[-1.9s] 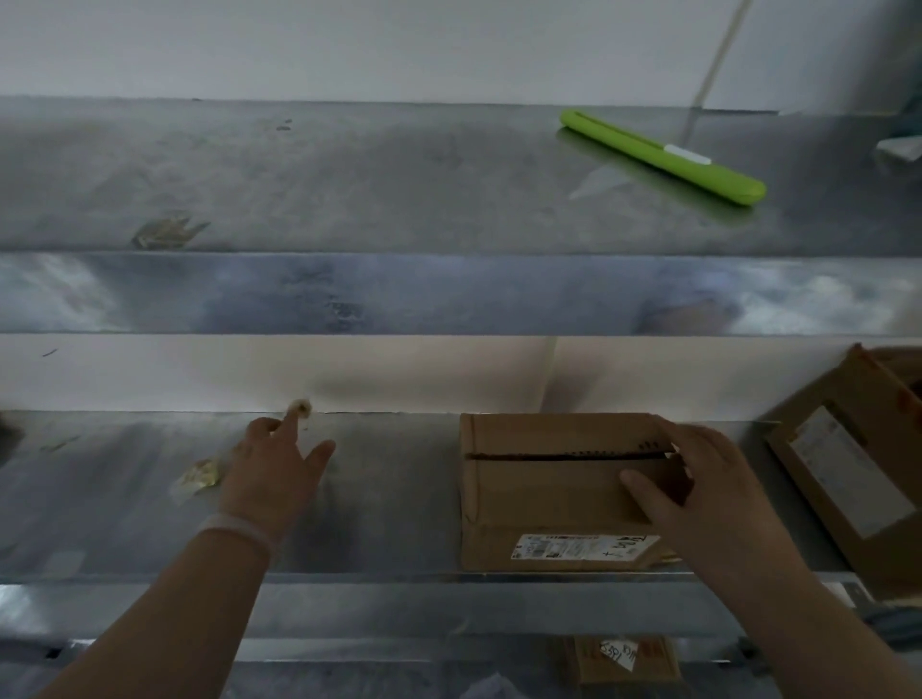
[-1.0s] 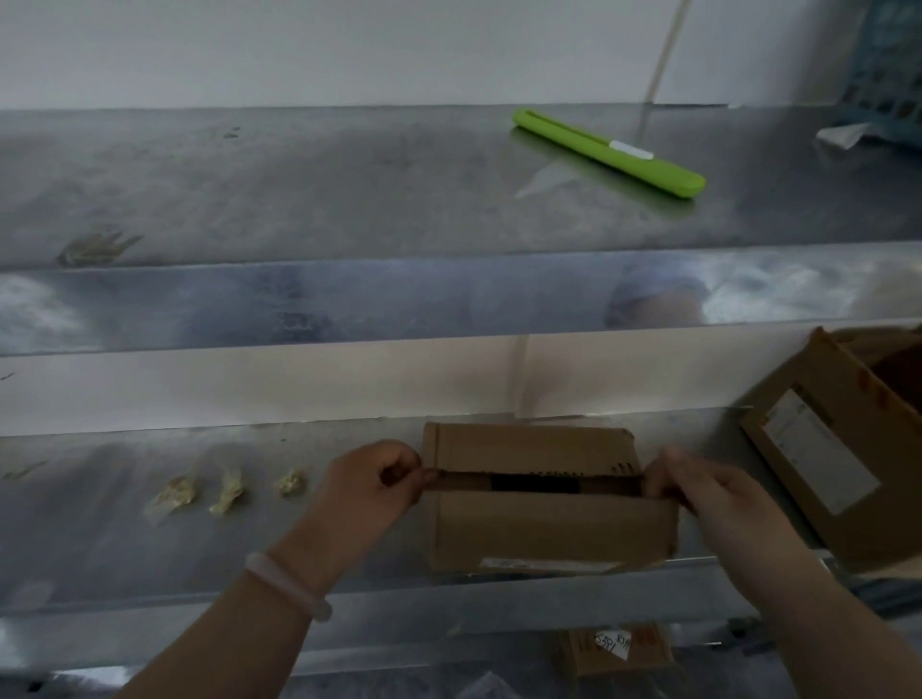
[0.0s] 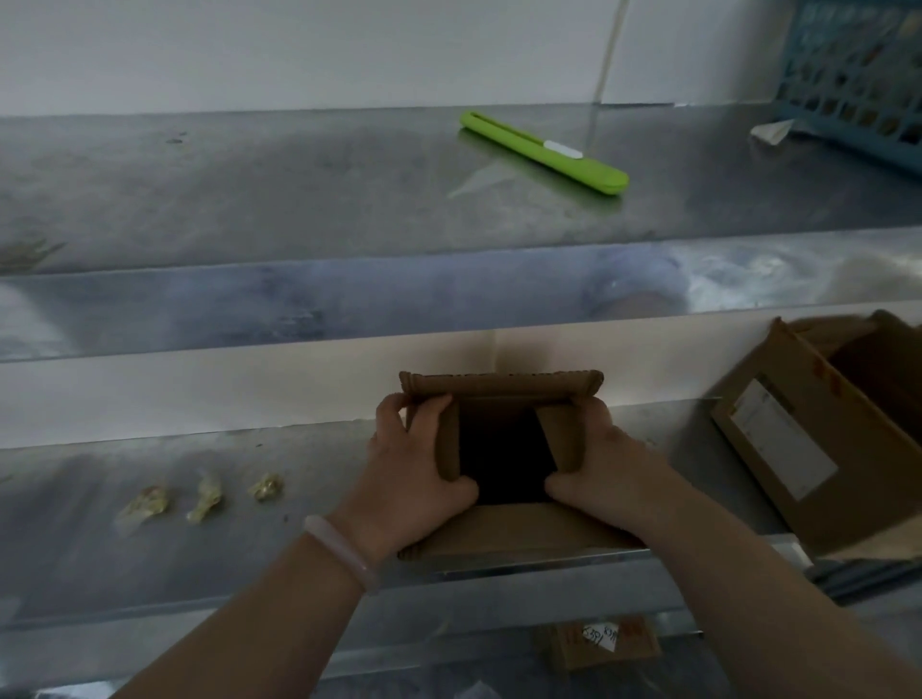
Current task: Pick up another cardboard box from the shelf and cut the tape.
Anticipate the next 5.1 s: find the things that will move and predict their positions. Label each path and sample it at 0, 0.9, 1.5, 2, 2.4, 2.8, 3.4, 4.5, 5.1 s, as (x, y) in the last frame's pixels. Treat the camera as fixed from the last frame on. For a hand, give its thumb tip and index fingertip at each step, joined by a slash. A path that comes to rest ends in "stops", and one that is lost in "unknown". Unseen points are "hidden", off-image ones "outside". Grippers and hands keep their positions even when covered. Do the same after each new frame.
small brown cardboard box with narrow white label: (507, 468) (564, 491) (569, 511) (576, 519) (558, 519) (542, 517) (544, 521) (292, 627) outside
left hand: (475, 482)/(449, 389) (474, 559)/(484, 479) (519, 505)/(521, 450) (513, 479)/(500, 395) (493, 467)/(478, 395) (520, 539)/(503, 467) (490, 522)/(468, 469) outside outside
right hand: (542, 479)/(563, 393) (643, 490)/(637, 463) (650, 526)/(650, 496) (669, 527)/(656, 481) (645, 521)/(653, 478) (607, 513)/(638, 463) (622, 509)/(642, 463) (437, 551)/(452, 559) outside

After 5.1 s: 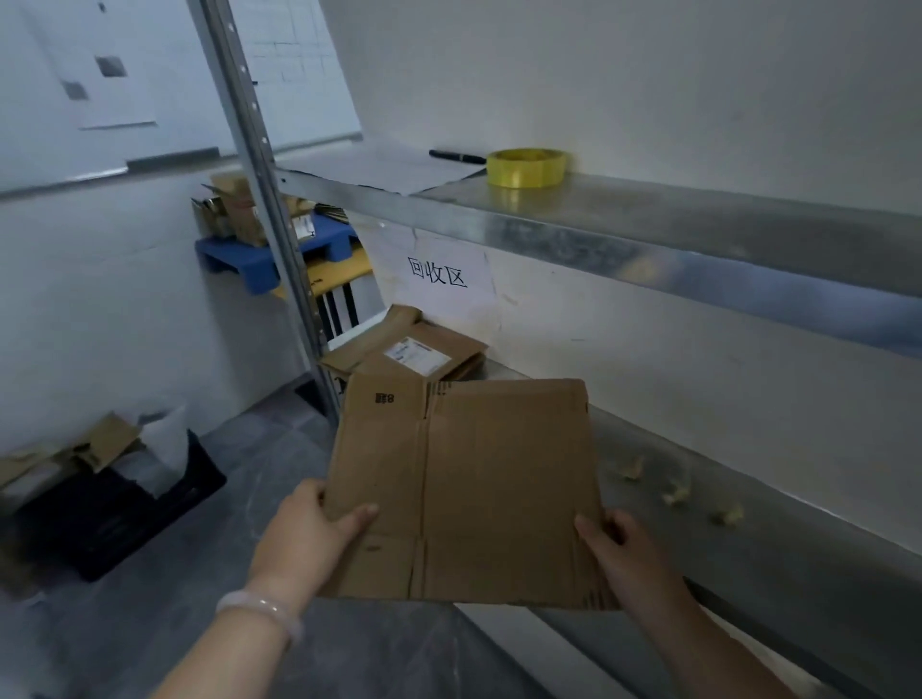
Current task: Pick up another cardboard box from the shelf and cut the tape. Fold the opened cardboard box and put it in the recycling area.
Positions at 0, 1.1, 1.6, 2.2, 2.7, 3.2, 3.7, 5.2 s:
small brown cardboard box with narrow white label: (464, 490) (393, 353) (370, 331) hidden hidden hidden hidden hidden
left hand: (379, 500)/(343, 498) (349, 326)/(339, 318) (416, 344)/(431, 318) (721, 565)/(797, 516) outside unknown
right hand: (575, 510)/(580, 525) (436, 377)/(442, 393) (444, 382)/(484, 369) (740, 655)/outside unknown

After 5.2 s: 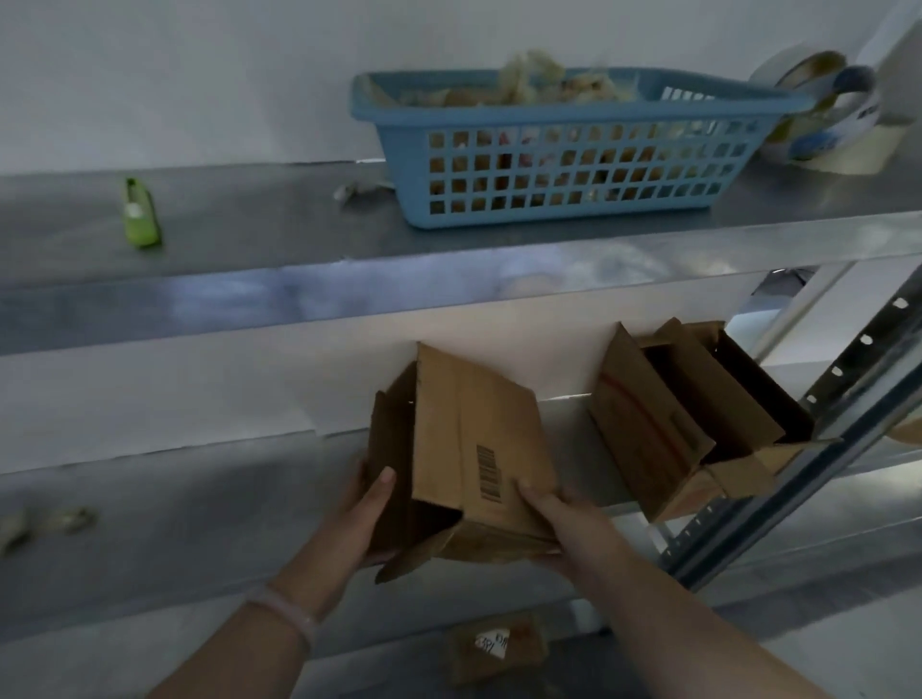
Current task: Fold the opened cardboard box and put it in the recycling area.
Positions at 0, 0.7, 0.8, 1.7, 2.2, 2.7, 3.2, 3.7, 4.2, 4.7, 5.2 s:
brown cardboard box with large white label and barcode: (464, 461) (408, 444) (407, 438) (423, 469) (425, 471) (424, 473) (425, 472) (429, 475) (416, 477) (412, 471) (408, 471)
left hand: (391, 465)/(396, 452) (317, 408)/(311, 385) (315, 429)/(310, 406) (317, 491)/(312, 494) (314, 488)/(303, 475) (306, 482)/(293, 500) (282, 423)/(276, 430) (304, 454)/(312, 444) (311, 453)/(312, 449) (421, 443)/(408, 423) (425, 435)/(429, 396)
right hand: (510, 480)/(521, 483) (438, 471)/(424, 382) (436, 468)/(412, 382) (381, 486)/(392, 414) (390, 485)/(397, 421) (393, 484)/(401, 421) (394, 483)/(400, 420) (393, 486)/(399, 421) (383, 484)/(389, 423) (494, 461)/(480, 457) (490, 455)/(497, 458)

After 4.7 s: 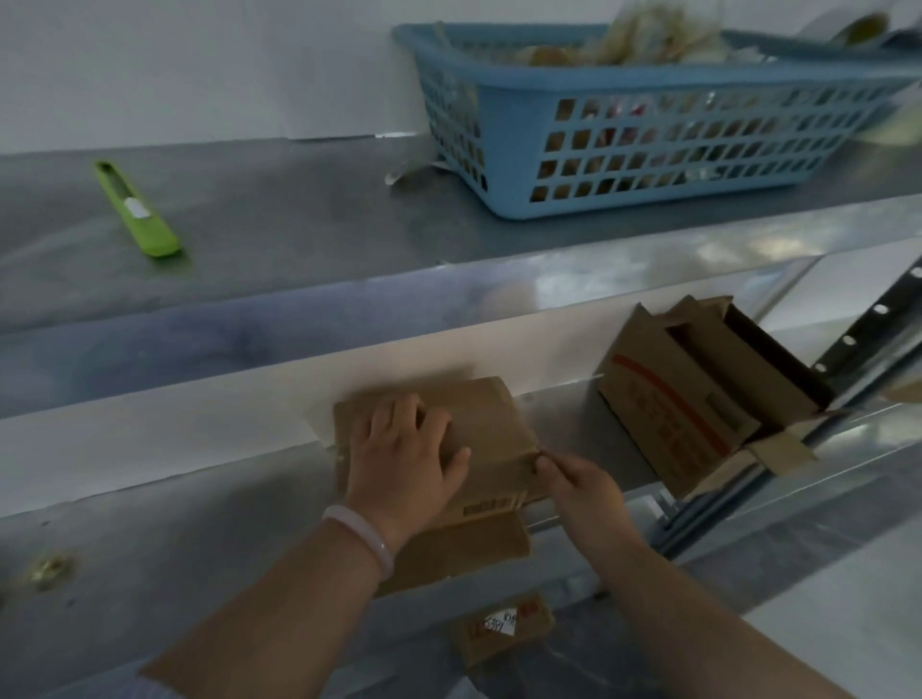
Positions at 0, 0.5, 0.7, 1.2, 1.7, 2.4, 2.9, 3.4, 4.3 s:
left hand: (464, 450)/(441, 427) (467, 441)/(460, 396) (468, 441)/(458, 398) (470, 439)/(457, 395) (455, 455)/(451, 414) (449, 455)/(448, 415) (465, 443)/(452, 402) stops
right hand: (536, 459)/(522, 457) (531, 453)/(540, 456) (532, 451)/(539, 449) (530, 451)/(538, 457) (531, 462)/(519, 432) (533, 467)/(527, 458) (532, 451)/(538, 459) (520, 463)/(527, 472) (510, 467)/(514, 472)

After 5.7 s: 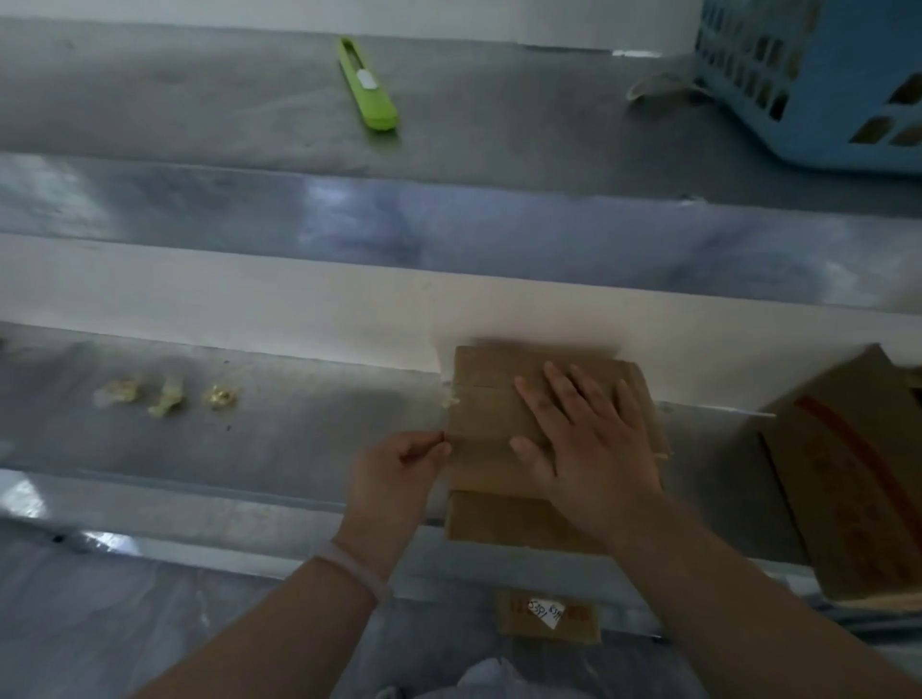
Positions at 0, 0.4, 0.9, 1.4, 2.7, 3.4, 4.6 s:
brown cardboard box with large white label and barcode: (547, 444) (544, 445) (549, 449) (539, 455) (547, 486) (538, 476) (541, 476)
left hand: (448, 442)/(449, 432) (448, 446)/(442, 450) (452, 395)/(435, 354) (460, 415)/(456, 373) (422, 407)/(431, 412) (528, 438)/(520, 374) (575, 438)/(557, 390)
right hand: (522, 429)/(524, 376) (516, 434)/(528, 384) (513, 480)/(523, 421) (610, 405)/(640, 356) (498, 432)/(493, 386) (603, 407)/(608, 370) (608, 396)/(598, 406)

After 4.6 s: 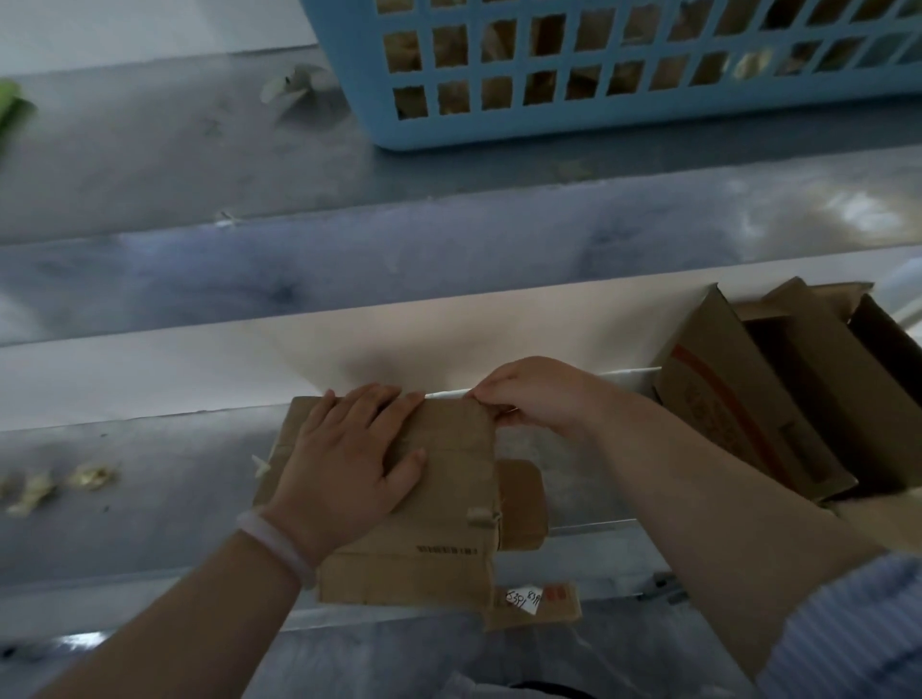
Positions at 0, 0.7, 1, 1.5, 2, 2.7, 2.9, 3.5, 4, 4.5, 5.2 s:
left hand: (421, 447)/(416, 397) (421, 448)/(416, 393) (425, 439)/(416, 387) (425, 439)/(416, 387) (426, 436)/(416, 384) stops
right hand: (471, 391)/(468, 402) (474, 379)/(482, 393) (497, 368)/(499, 383) (509, 377)/(492, 379) (488, 411)/(491, 409) (496, 422)/(491, 393) (495, 413)/(487, 405) (509, 422)/(506, 434) (491, 459)/(495, 449) (497, 445)/(479, 414) (495, 423)/(489, 439)

